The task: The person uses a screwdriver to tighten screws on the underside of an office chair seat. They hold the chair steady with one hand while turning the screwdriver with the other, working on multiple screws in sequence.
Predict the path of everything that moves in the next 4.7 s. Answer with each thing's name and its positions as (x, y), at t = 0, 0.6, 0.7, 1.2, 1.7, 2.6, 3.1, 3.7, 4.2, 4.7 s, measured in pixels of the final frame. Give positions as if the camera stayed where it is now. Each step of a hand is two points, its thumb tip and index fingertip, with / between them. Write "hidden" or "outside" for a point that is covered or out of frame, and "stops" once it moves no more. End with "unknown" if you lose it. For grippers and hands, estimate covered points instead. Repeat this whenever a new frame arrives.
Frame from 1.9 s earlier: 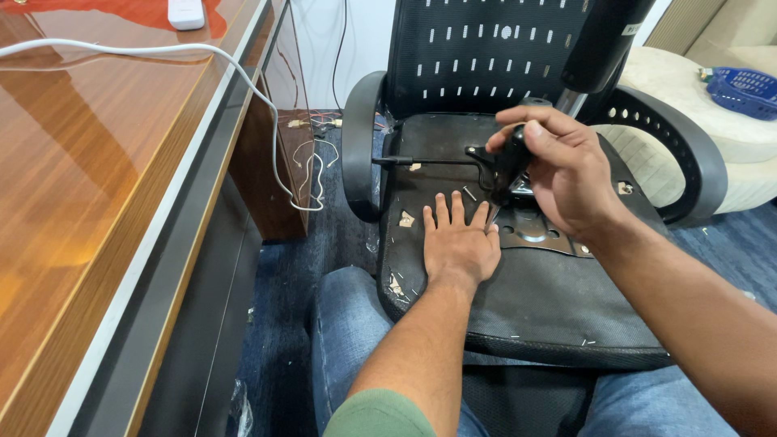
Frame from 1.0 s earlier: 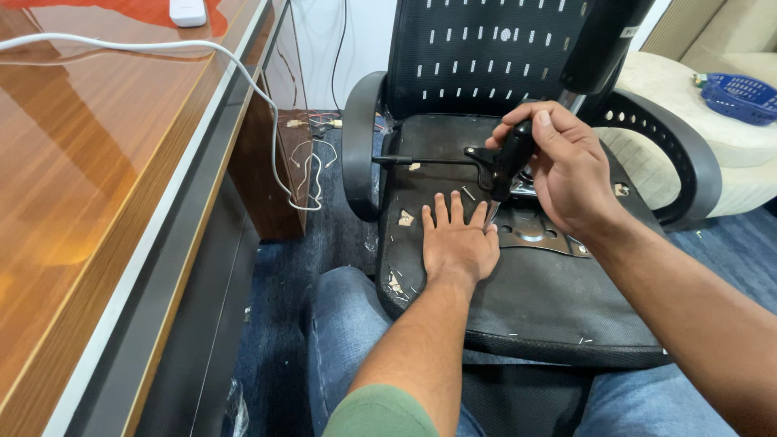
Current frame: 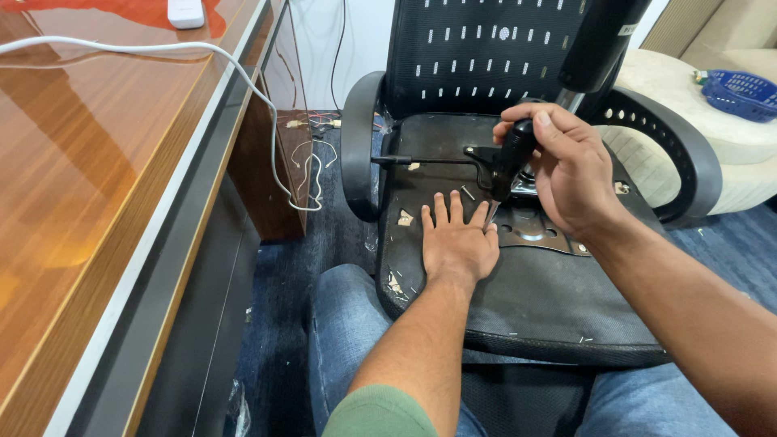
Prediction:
right hand: (537, 116)/(509, 120) (525, 117)/(509, 128) (514, 125)/(503, 125) (512, 125)/(499, 123) (504, 136)/(493, 123) (498, 146)/(487, 129) (504, 140)/(492, 127) (500, 140)/(486, 129) (504, 140)/(491, 132) (499, 145)/(485, 132)

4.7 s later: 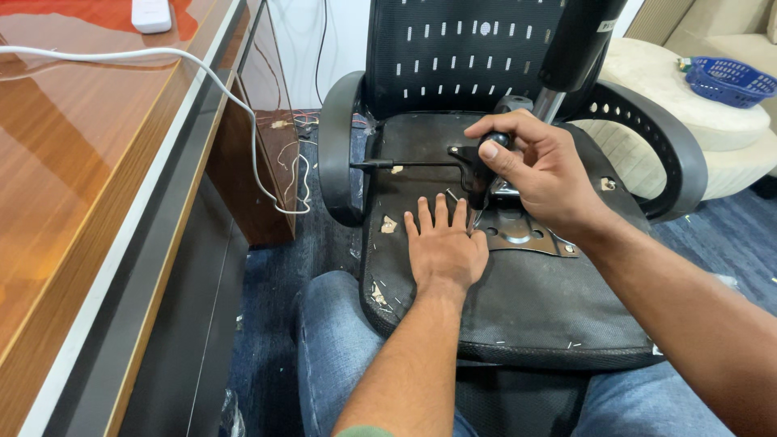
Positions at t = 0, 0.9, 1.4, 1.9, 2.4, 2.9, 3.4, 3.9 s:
right hand: (483, 150)/(469, 136) (509, 124)/(476, 130) (511, 126)/(479, 128) (505, 131)/(479, 126) (505, 130)/(476, 126) (494, 132)/(478, 125) (490, 136)/(480, 125) (515, 119)/(482, 120)

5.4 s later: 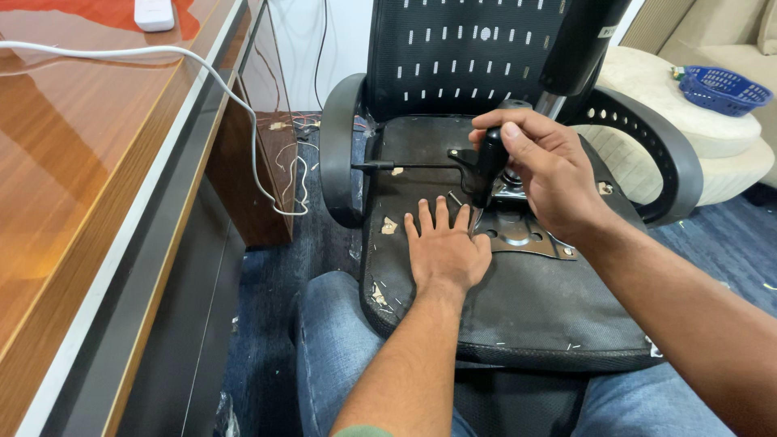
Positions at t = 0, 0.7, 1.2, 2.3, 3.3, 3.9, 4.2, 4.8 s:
right hand: (506, 128)/(478, 126) (490, 148)/(477, 140) (481, 156)/(473, 137) (500, 145)/(480, 122) (490, 144)/(472, 129) (492, 138)/(466, 129) (475, 154)/(466, 137) (479, 150)/(469, 138)

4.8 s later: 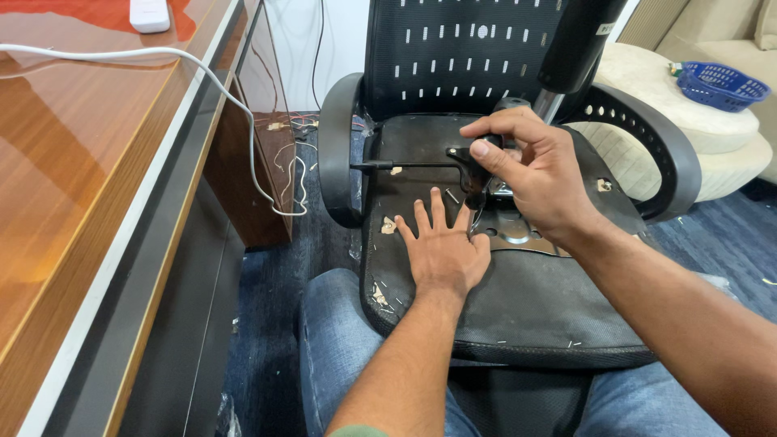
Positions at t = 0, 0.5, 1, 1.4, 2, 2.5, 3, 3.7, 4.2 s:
black-handled screwdriver: (480, 181) (484, 179) (487, 176) (489, 173) (493, 172) stops
left hand: (479, 235)/(466, 203) (480, 236)/(469, 198) (478, 236)/(472, 199) (480, 237)/(471, 201) (479, 237)/(471, 203) (480, 238)/(471, 202) (478, 255)/(474, 203) (483, 253)/(475, 202) (477, 233)/(477, 205)
right hand: (477, 149)/(466, 137) (483, 148)/(474, 135) (496, 131)/(478, 126) (515, 123)/(486, 118) (526, 114)/(495, 116) (516, 124)/(501, 109) (513, 133)/(503, 112) (513, 127)/(500, 113) (512, 130)/(496, 119)

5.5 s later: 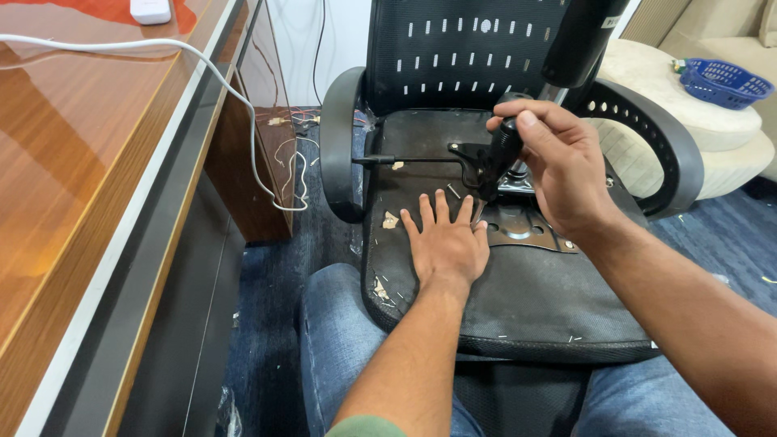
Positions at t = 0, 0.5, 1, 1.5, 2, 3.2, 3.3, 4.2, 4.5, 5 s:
right hand: (523, 118)/(500, 112) (524, 122)/(498, 115) (517, 122)/(497, 108) (504, 129)/(494, 118) (497, 132)/(489, 116) (497, 129)/(481, 114) (510, 121)/(486, 111) (500, 129)/(494, 112) (517, 116)/(491, 105) (521, 118)/(499, 104)

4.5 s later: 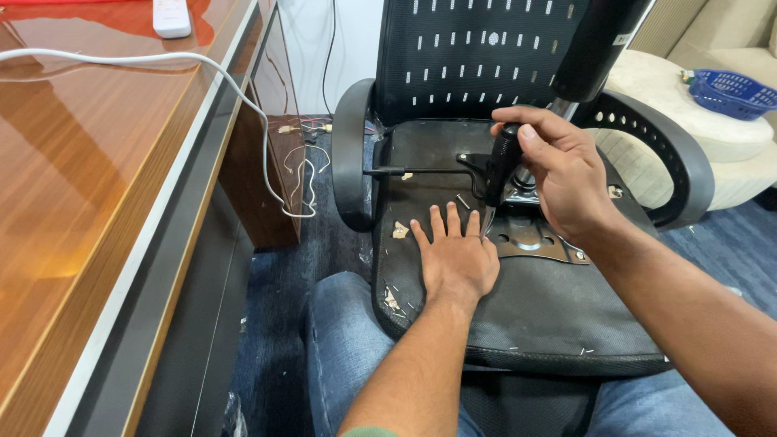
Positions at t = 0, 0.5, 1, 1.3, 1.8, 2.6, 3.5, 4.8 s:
right hand: (524, 129)/(499, 117) (528, 131)/(506, 117) (529, 130)/(505, 120) (510, 138)/(498, 126) stops

